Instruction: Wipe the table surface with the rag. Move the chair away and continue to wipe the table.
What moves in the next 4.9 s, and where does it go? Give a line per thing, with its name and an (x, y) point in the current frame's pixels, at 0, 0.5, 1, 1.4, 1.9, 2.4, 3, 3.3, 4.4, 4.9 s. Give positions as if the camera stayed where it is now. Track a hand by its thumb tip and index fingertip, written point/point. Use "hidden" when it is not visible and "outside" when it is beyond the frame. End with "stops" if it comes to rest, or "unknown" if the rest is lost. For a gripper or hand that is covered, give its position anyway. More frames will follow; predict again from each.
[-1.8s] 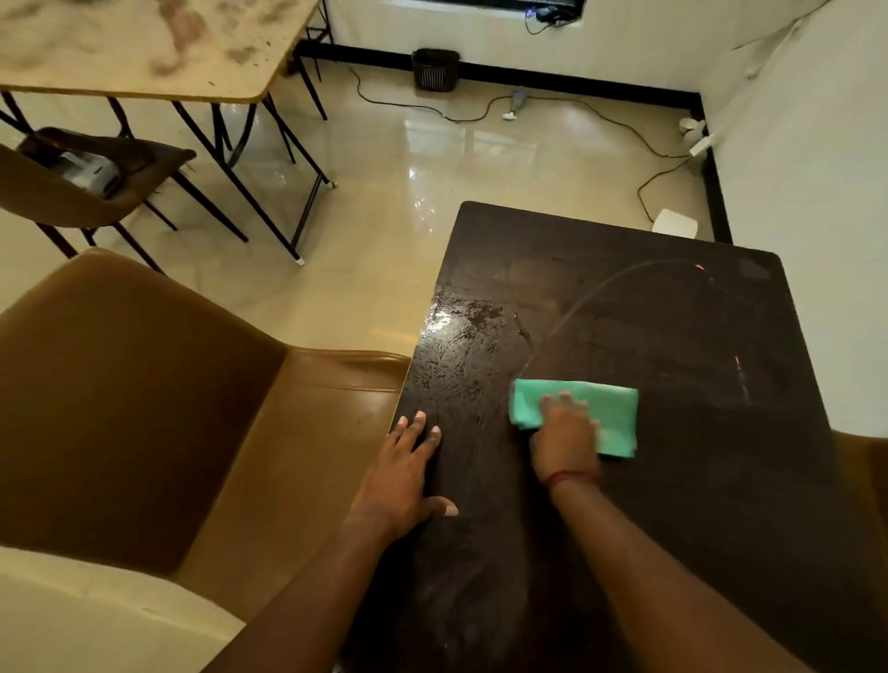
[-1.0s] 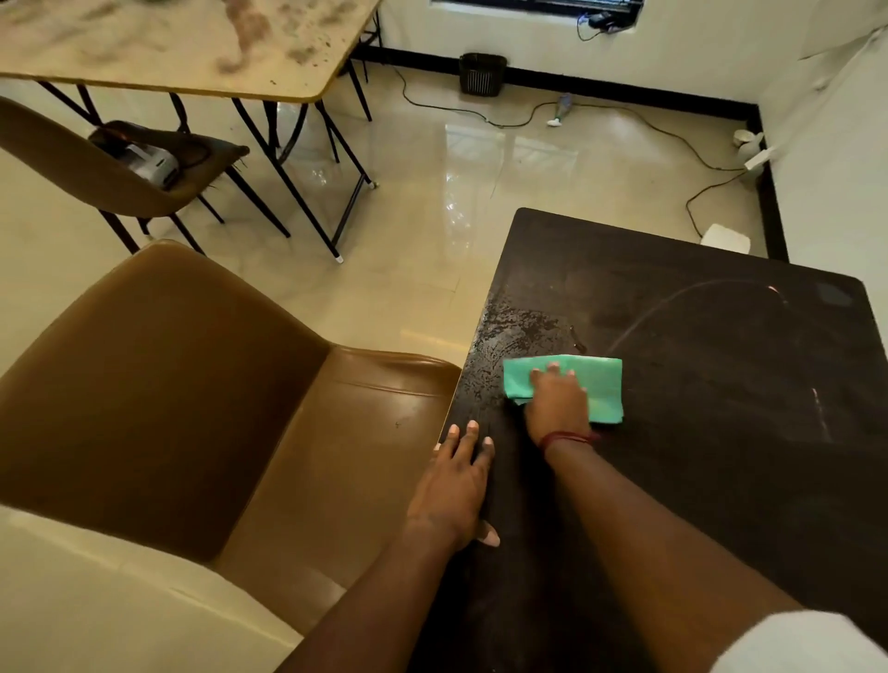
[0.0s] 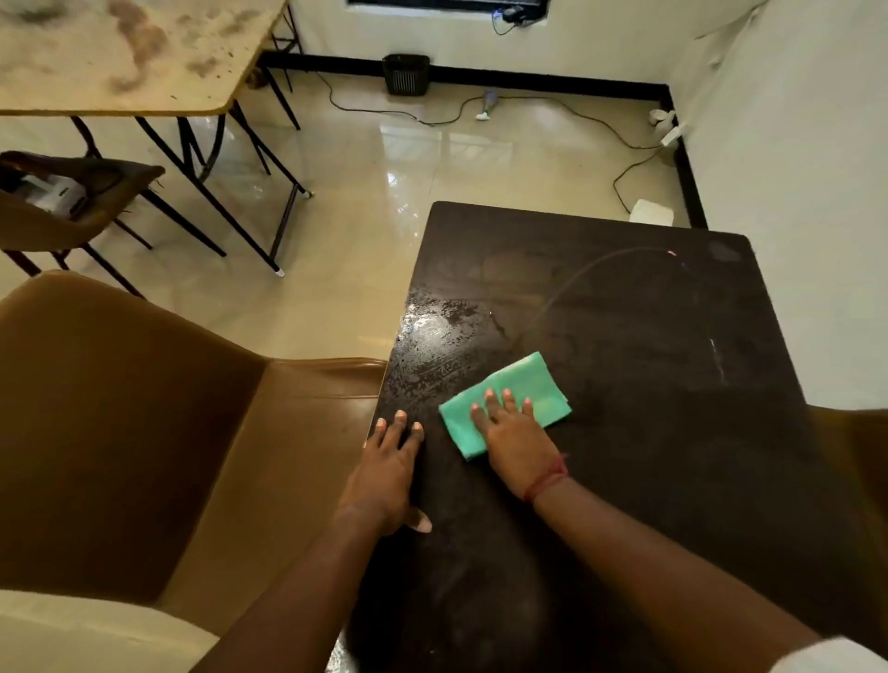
green cleaning rag: (505, 402) (600, 427) (712, 434) (787, 444) (796, 543) (804, 669) outside outside outside outside
left hand: (432, 523)/(416, 413) (444, 516)/(425, 414) (586, 521)/(567, 431) (575, 522)/(565, 432) (586, 530)/(577, 450) (603, 651)/(583, 565) outside outside outside outside
right hand: (497, 427)/(476, 397) (594, 451)/(567, 416) (707, 448)/(681, 413) (763, 472)/(747, 427) (780, 579)/(752, 522) outside/(756, 641) outside outside outside outside

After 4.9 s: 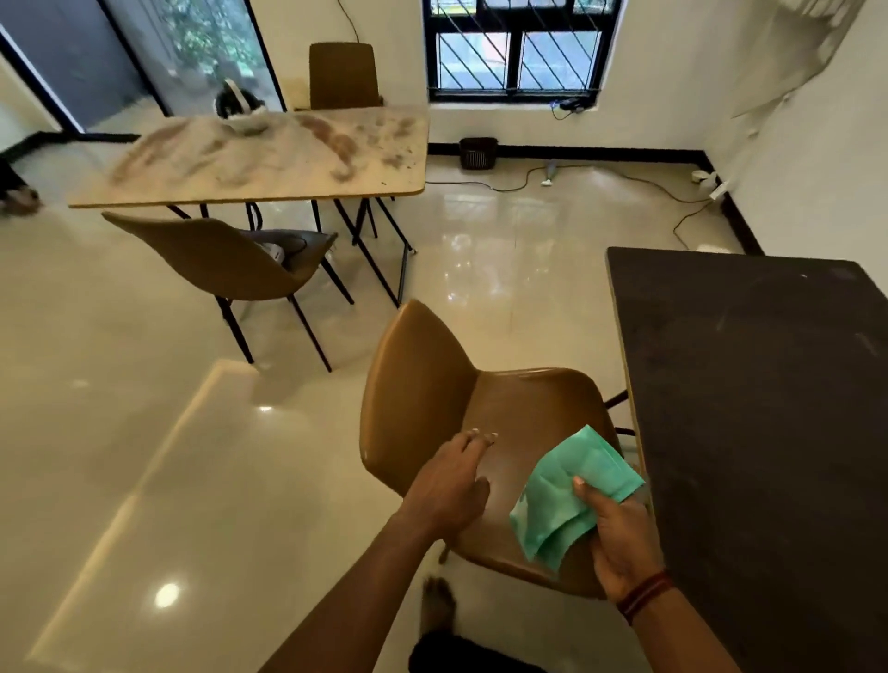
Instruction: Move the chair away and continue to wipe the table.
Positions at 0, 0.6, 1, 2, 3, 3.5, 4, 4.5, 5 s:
green cleaning rag: (572, 493) (494, 398) (460, 353) (558, 269) (714, 228) (783, 236) (816, 245) (854, 271) (887, 362)
left hand: (487, 473)/(492, 427) (453, 360)/(469, 334) (449, 315)/(474, 304) (558, 233)/(583, 232) (711, 196)/(732, 202) (783, 204)/(804, 214) (838, 243)/(858, 259) (839, 271)/outside (830, 284)/outside
right hand: (575, 483)/(580, 466) (499, 392)/(505, 390) (470, 349)/(479, 352) (565, 271)/(568, 271) (726, 222)/(719, 236) (780, 226)/(770, 242) (802, 238)/(820, 248) (835, 263)/(870, 278) outside

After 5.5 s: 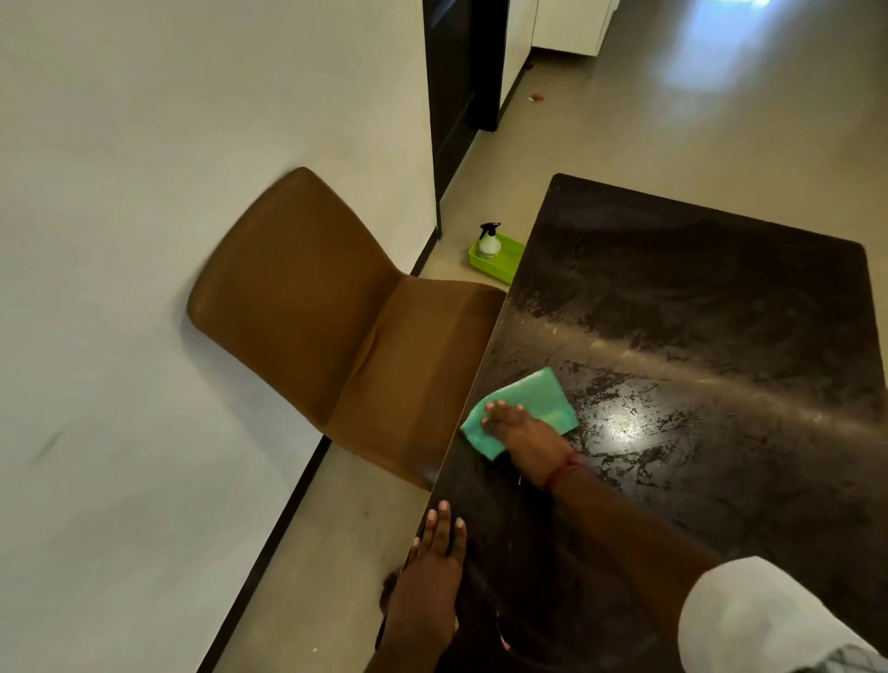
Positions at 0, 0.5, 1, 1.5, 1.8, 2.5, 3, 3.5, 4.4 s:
green cleaning rag: (520, 412) (544, 418) (578, 444) (621, 462) (569, 504) (737, 523) (730, 536) (792, 577) outside
left hand: (447, 604)/(456, 511) (447, 602)/(457, 507) (453, 601)/(459, 508) (450, 613)/(456, 510) (449, 608)/(455, 509) (559, 608)/(552, 533) (558, 608)/(554, 531) (558, 606)/(553, 530) (562, 613)/(551, 534)
right hand: (510, 428)/(487, 407) (534, 438)/(511, 414) (569, 468)/(541, 438) (609, 489)/(582, 456) (550, 539)/(523, 502) (697, 538)/(693, 493) (702, 571)/(683, 517) (771, 606)/(740, 555) outside/(857, 648)

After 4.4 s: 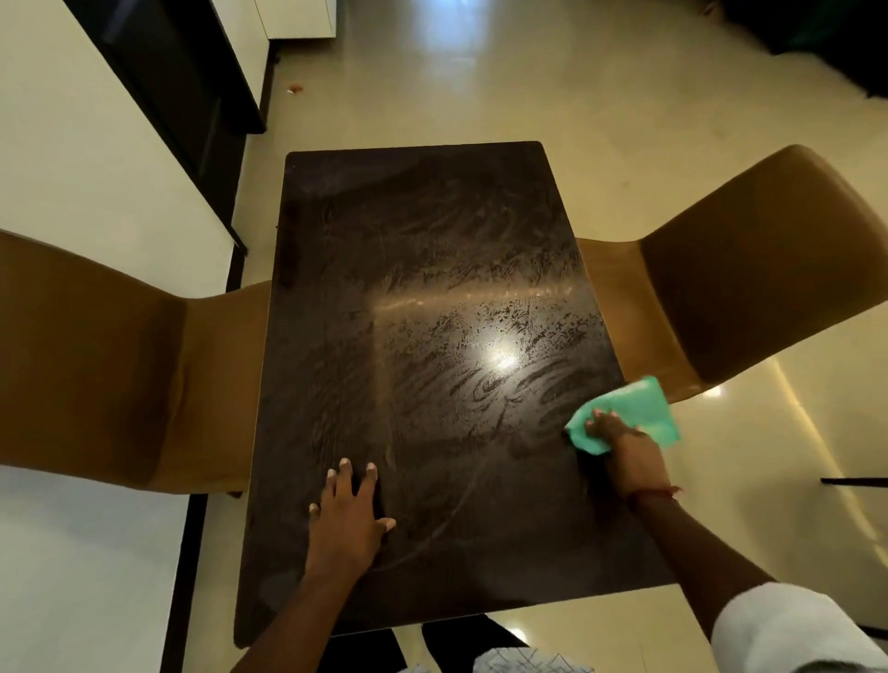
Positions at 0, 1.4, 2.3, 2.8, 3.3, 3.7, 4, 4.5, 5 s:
green cleaning rag: (624, 416) (606, 539) (564, 557) (518, 556) (518, 546) (513, 532) (539, 485) (513, 472) (477, 477)
left hand: (394, 514)/(368, 458) (358, 583)/(342, 522) stops
right hand: (607, 448)/(594, 421) (580, 562)/(566, 513) (557, 656)/(529, 595) (517, 660)/(488, 606) (544, 632)/(502, 598) (538, 649)/(498, 597) (517, 526)/(495, 485) (502, 514)/(473, 478) (480, 537)/(446, 505)

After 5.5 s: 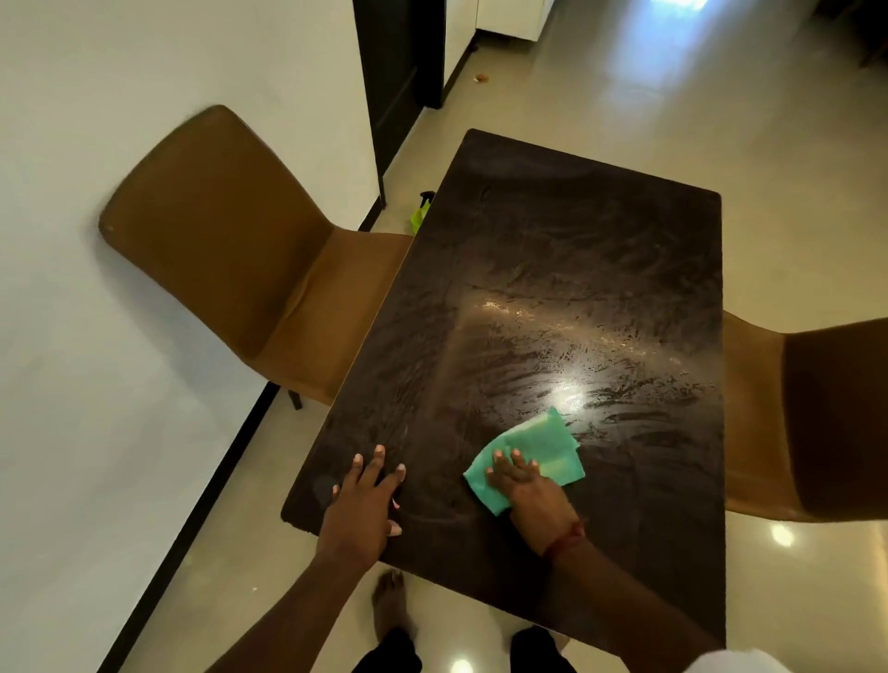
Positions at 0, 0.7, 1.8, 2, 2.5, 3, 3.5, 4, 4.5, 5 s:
green cleaning rag: (524, 458) (539, 431) (355, 390) (401, 367) (390, 404) (330, 470) (358, 466) (430, 437) (449, 477) (467, 522)
left hand: (395, 523)/(399, 459) (401, 518)/(388, 452) (364, 516)/(327, 444) (363, 515)/(326, 446) (299, 512)/(289, 483) (260, 547)/(280, 509) (264, 549)/(275, 492) (301, 543)/(295, 480) (340, 548)/(333, 472) (350, 546)/(335, 474)
right hand: (514, 491)/(488, 459) (513, 440)/(506, 409) (340, 424)/(320, 401) (394, 390)/(373, 361) (373, 429)/(356, 399) (313, 519)/(293, 486) (357, 501)/(330, 485) (421, 473)/(400, 453) (428, 510)/(415, 481) (448, 605)/(435, 555)

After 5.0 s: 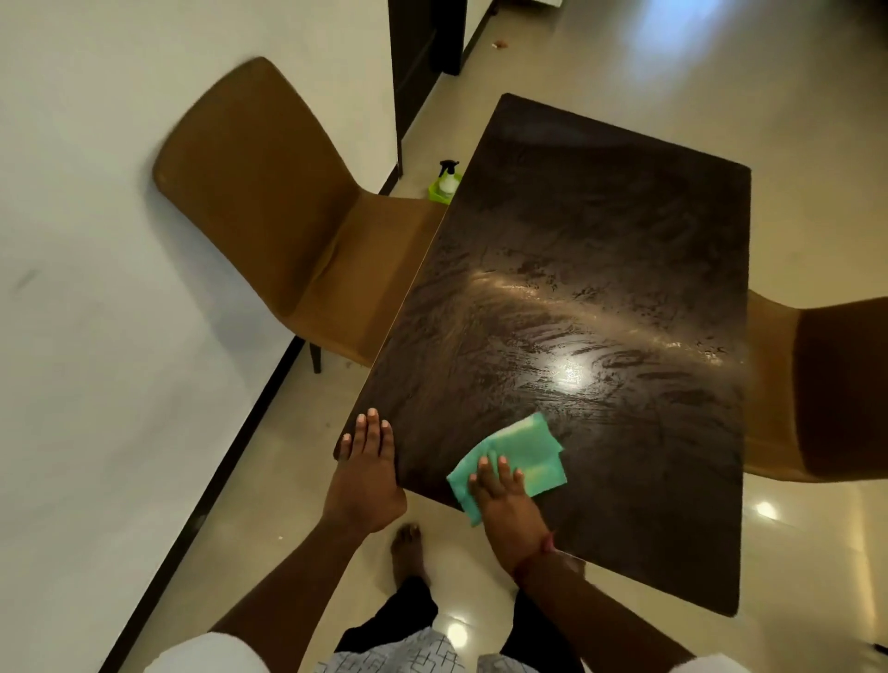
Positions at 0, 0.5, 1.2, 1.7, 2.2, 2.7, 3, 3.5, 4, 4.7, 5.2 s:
green cleaning rag: (506, 465) (553, 504) (728, 495) (747, 404) (646, 330) (442, 260) (533, 282) (722, 409) (455, 341) (680, 507) (574, 500)
left hand: (399, 482)/(384, 418) (441, 450)/(432, 411) (477, 417)/(461, 385) (440, 392)/(417, 357) (442, 355)/(422, 320) (440, 364)/(421, 324) (435, 355)/(422, 321) (440, 367)/(423, 326) (424, 409)/(418, 382) (416, 455)/(399, 418) (413, 526)/(410, 474)
right hand: (490, 535)/(476, 493) (541, 587)/(519, 545) (692, 504)/(685, 475) (704, 412)/(706, 389) (606, 321)/(616, 320) (424, 282)/(414, 265) (521, 312)/(504, 294) (677, 405)/(690, 394) (434, 370)/(427, 346) (630, 505)/(641, 476) (559, 540)/(534, 510)

